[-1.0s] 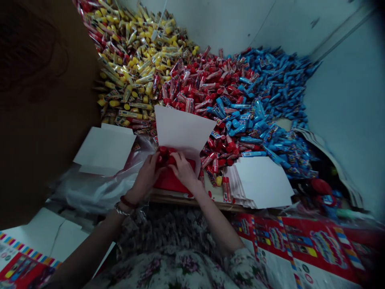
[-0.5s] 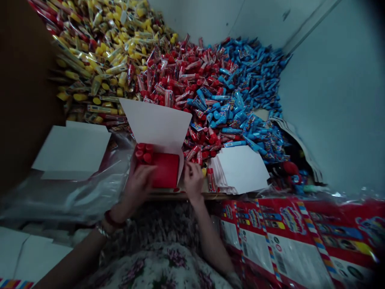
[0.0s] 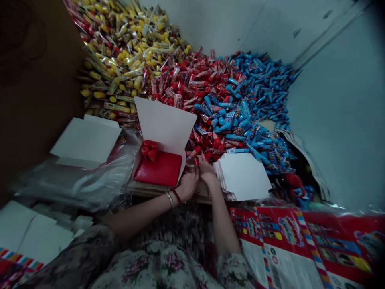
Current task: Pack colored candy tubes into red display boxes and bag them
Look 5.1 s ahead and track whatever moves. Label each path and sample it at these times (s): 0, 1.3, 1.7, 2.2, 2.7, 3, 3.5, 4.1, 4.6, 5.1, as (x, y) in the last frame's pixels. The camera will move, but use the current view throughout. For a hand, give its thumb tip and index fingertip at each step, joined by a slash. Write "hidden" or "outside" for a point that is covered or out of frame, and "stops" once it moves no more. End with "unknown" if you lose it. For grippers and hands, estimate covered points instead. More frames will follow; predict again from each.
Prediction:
red candy tube: hidden (116, 163) (124, 164) (132, 166) (134, 160) (139, 158) stops
red candy tube: hidden (182, 167) (152, 162) (152, 162) (148, 157) stops
red candy tube: hidden (109, 170) hidden hidden hidden hidden (117, 155) (128, 167) (133, 171) (135, 166)
red candy tube: hidden (200, 178) hidden hidden hidden hidden (170, 163) (152, 168) (144, 170) hidden
right hand: (197, 165)/(196, 158) (193, 174)/(191, 168) (162, 164)/(152, 162) (160, 163)/(151, 164) (154, 160)/(148, 159) (158, 161)/(150, 160) (167, 159)/(167, 154) (161, 175)/(149, 170) (147, 174)/(139, 172) (205, 183)/(208, 172)

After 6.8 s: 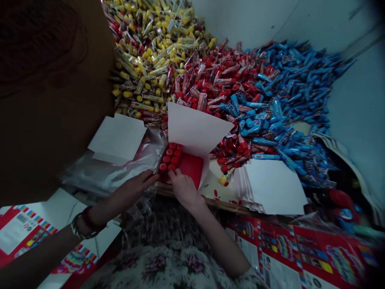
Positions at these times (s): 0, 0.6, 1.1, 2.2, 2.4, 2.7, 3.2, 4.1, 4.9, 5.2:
blue candy tube: hidden hidden hidden hidden (239, 138) (237, 144) (223, 171) (187, 150) (185, 163) (186, 154)
blue candy tube: hidden hidden hidden (252, 128) (254, 131) (263, 150) (232, 176) (218, 170) (196, 156) (195, 154)
blue candy tube: hidden hidden hidden (260, 130) (262, 131) (269, 145) hidden hidden hidden hidden
right hand: (172, 179)/(170, 176) (169, 182)/(182, 164) (255, 148)/(262, 141) (254, 133)/(261, 121) (258, 134)/(266, 124) (263, 152)/(269, 138) (229, 181)/(221, 170) (216, 171)/(218, 165) (195, 160)/(198, 158) (196, 158)/(197, 157)

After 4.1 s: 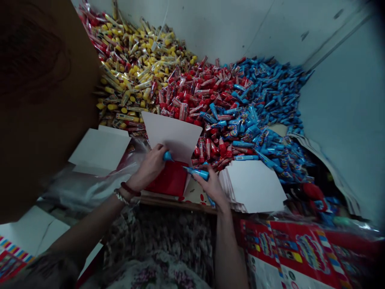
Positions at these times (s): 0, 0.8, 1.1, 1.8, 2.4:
blue candy tube: (168, 156) (167, 169) (168, 160) (165, 158) (165, 158)
blue candy tube: (197, 173) (178, 162) (177, 160) (173, 159) (173, 159)
blue candy tube: hidden hidden hidden (158, 151) (160, 166)
left hand: (163, 157)/(167, 152) (163, 165)/(166, 166) (165, 159)/(170, 160) (161, 152)/(160, 149) (165, 167)/(163, 162)
right hand: (195, 174)/(198, 168) (177, 166)/(180, 163) (178, 163)/(179, 162) (186, 169)/(185, 161) (187, 175)/(177, 174)

